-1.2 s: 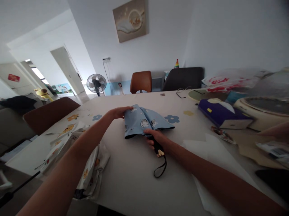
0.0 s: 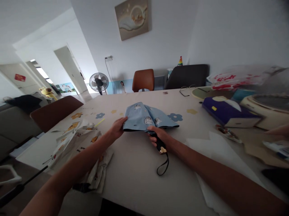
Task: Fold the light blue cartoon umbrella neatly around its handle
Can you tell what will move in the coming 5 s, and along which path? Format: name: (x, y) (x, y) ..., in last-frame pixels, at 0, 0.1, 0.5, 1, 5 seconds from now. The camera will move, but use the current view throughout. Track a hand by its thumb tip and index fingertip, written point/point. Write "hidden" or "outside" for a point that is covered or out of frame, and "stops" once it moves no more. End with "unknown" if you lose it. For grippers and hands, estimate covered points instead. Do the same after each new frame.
left hand: (129, 117)/(131, 119) (131, 119)/(132, 122) (131, 120)/(129, 126) (145, 118)/(144, 110) unknown
right hand: (148, 128)/(150, 134) (148, 128)/(150, 134) (147, 127)/(150, 134) (146, 129)/(150, 137) (144, 129)/(143, 135)

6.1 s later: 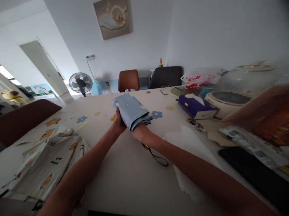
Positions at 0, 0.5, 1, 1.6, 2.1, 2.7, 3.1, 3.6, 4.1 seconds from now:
light blue cartoon umbrella: (132, 115) (130, 115) (134, 122) (136, 123) (134, 121) (129, 120) (131, 122) stops
right hand: (129, 131)/(128, 129) (134, 130)/(128, 126) (126, 132)/(129, 135) (125, 133)/(129, 135) (126, 132)/(129, 135) (128, 132)/(130, 132) (129, 123)/(130, 129) (128, 130)/(131, 131) (129, 129)/(132, 131)

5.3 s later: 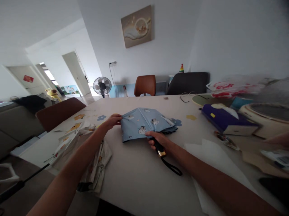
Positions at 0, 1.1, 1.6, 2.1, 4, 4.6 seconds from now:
light blue cartoon umbrella: (147, 127) (150, 125) (149, 124) (144, 122) (145, 126) (143, 120)
left hand: (124, 119)/(123, 118) (147, 111)/(142, 111) (142, 110)/(148, 112) (139, 109)/(139, 110) (140, 110)/(132, 108) (135, 106)/(138, 107)

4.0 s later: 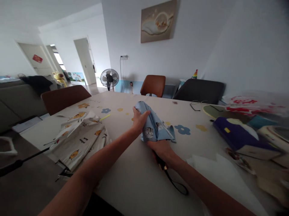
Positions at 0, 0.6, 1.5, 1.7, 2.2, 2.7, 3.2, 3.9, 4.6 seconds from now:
light blue cartoon umbrella: (152, 128) (153, 122) (154, 133) (155, 133) (158, 133) (164, 129) (159, 128) (159, 132) (162, 132)
left hand: (150, 110)/(141, 106) (147, 106)/(149, 106) (145, 116)/(142, 115) (144, 116)/(143, 111) (167, 124)/(168, 117) unknown

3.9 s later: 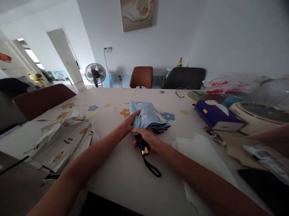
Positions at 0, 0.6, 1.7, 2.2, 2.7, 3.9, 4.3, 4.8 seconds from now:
light blue cartoon umbrella: (145, 121) (148, 121) (148, 120) (141, 119) (140, 120) (140, 122) (140, 122) (145, 119)
left hand: (140, 111)/(143, 115) (136, 108)/(134, 109) (141, 97)/(144, 97) (111, 113)/(113, 113) (111, 122)/(111, 122) (127, 107)/(125, 110) (122, 106)/(119, 112) (139, 110)/(139, 104)
right hand: (133, 130)/(133, 134) (135, 132)/(137, 134) (134, 131)/(137, 134) (134, 127)/(137, 131) (136, 123)/(138, 130) (136, 129)/(138, 132) stops

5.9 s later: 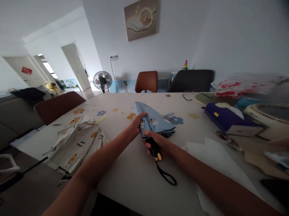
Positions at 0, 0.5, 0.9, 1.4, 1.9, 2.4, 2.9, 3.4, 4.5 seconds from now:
light blue cartoon umbrella: (150, 124) (149, 122) (151, 127) (151, 127) (153, 126) (148, 127) (144, 126) stops
left hand: (147, 113)/(147, 114) (146, 112)/(145, 113) (143, 116)/(142, 116) (166, 122)/(172, 123) (161, 110)/(164, 109) (131, 105)/(132, 104) (116, 119)/(115, 119) (113, 127)/(113, 126) (139, 116)/(136, 107)
right hand: (143, 133)/(144, 140) (142, 130)/(139, 131) (141, 134)/(142, 138) (141, 135)/(143, 138) (141, 133)/(143, 137) (140, 135)/(140, 138) (147, 124)/(144, 134) (142, 130)/(145, 137) (140, 137)/(143, 143)

